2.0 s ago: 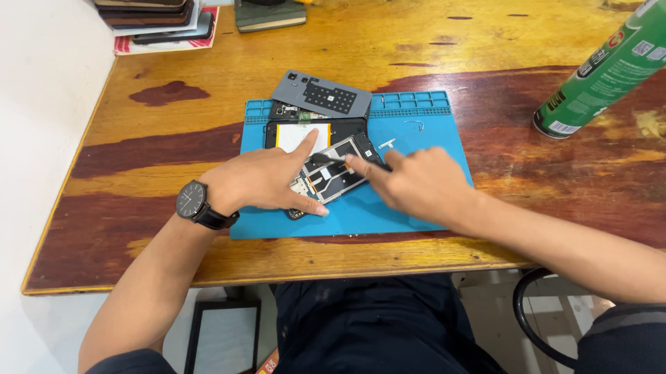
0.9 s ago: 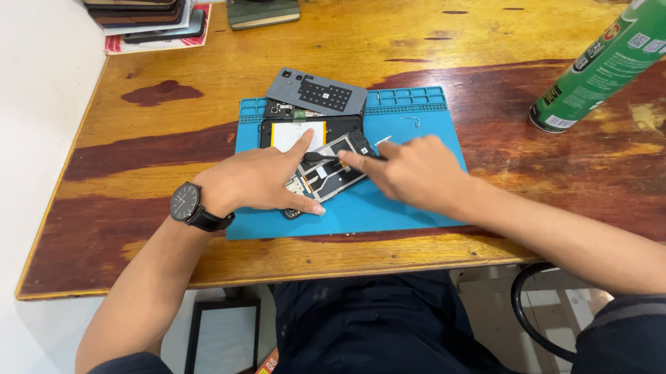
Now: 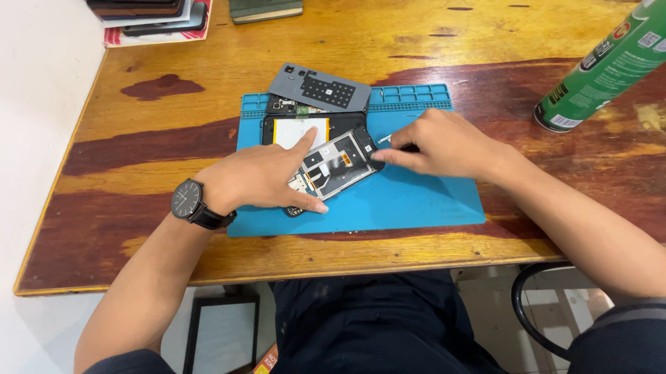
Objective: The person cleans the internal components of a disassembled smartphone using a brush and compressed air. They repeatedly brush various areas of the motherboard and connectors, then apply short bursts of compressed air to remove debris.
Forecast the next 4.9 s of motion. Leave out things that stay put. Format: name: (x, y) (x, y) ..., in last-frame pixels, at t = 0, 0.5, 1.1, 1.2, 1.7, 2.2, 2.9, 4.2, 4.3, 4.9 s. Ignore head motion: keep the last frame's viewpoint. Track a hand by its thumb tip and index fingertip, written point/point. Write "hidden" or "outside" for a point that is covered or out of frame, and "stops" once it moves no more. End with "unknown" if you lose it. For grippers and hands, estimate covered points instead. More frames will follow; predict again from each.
small black brush: (366, 158) (361, 153) (363, 168) (358, 168) (352, 188) (357, 179) (351, 180) (367, 172) (359, 175) (363, 166)
right hand: (383, 158)/(400, 155) (368, 161)/(383, 159) (372, 172)/(389, 171) (368, 176)/(388, 175) (368, 185)/(392, 179) (369, 177)/(405, 173) (364, 175)/(399, 176) (383, 172)/(424, 170) (379, 174)/(422, 172) (376, 166)/(415, 162)

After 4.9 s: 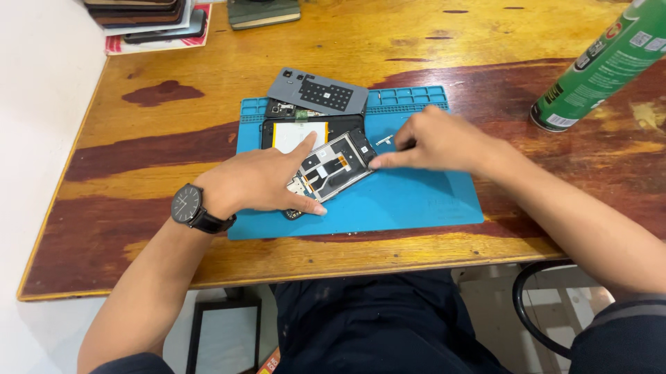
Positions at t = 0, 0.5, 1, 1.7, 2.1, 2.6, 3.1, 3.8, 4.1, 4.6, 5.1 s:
small black brush: (363, 167) (366, 160) (380, 149) (363, 151) (363, 150) (375, 137) (369, 139) (373, 137) (375, 137) (369, 149) (380, 143)
left hand: (322, 218)/(311, 128) (321, 216)/(310, 128) (320, 217)/(322, 126) (323, 212)/(320, 163) stops
right hand: (376, 168)/(415, 163) (376, 162)/(418, 159) (390, 153)/(430, 150) (375, 150)/(402, 144) (378, 150)/(400, 146) (381, 145)/(409, 143) (381, 142)/(409, 145) (384, 142)/(413, 145) (384, 144)/(411, 143) (384, 149)/(410, 146) (388, 149)/(418, 146)

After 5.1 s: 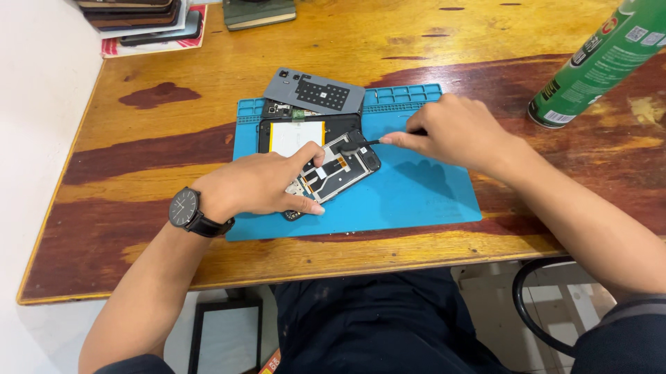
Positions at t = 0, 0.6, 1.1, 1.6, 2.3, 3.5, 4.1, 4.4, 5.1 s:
small black brush: (376, 142) (379, 147) (373, 145) (371, 169) (352, 184) (378, 161) (373, 160) (355, 179) (346, 189)
right hand: (384, 148)/(414, 144) (389, 153)/(420, 144) (385, 153)/(415, 141) (385, 171)/(413, 161) (369, 182)/(406, 170) (388, 164)/(432, 154) (383, 164)/(427, 150) (368, 179)/(409, 162) (362, 185)/(395, 164)

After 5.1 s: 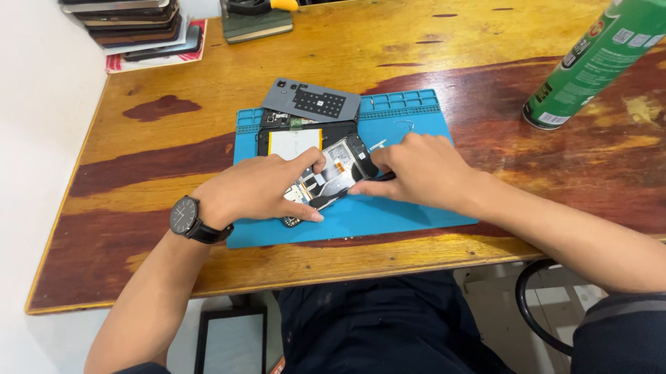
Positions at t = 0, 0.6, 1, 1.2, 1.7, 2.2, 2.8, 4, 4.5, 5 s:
small black brush: (344, 192) (357, 170) (356, 167) (347, 183) (360, 168) (358, 167) (346, 172) (396, 104) (392, 107) (391, 110)
phone frame with orange flex cable: (325, 180) (323, 177) (323, 177) (325, 176) (325, 177) (326, 176) (330, 175) (348, 192) (352, 196) (354, 196)
left hand: (321, 219)/(317, 168) (319, 220)/(316, 170) (320, 218)/(316, 169) (322, 218)/(319, 167) (319, 220)/(319, 155) (319, 223)/(319, 131) (322, 221)/(331, 146) (329, 227)/(354, 167) (332, 228)/(354, 164) (329, 232)/(366, 182)
right hand: (360, 188)/(392, 166) (365, 178)/(401, 160) (362, 176)/(400, 162) (359, 179)/(398, 165) (368, 178)/(407, 161) (368, 175)/(404, 157) (356, 173)/(391, 150) (411, 99)/(428, 92) (411, 125)/(418, 117) (412, 125)/(418, 121)

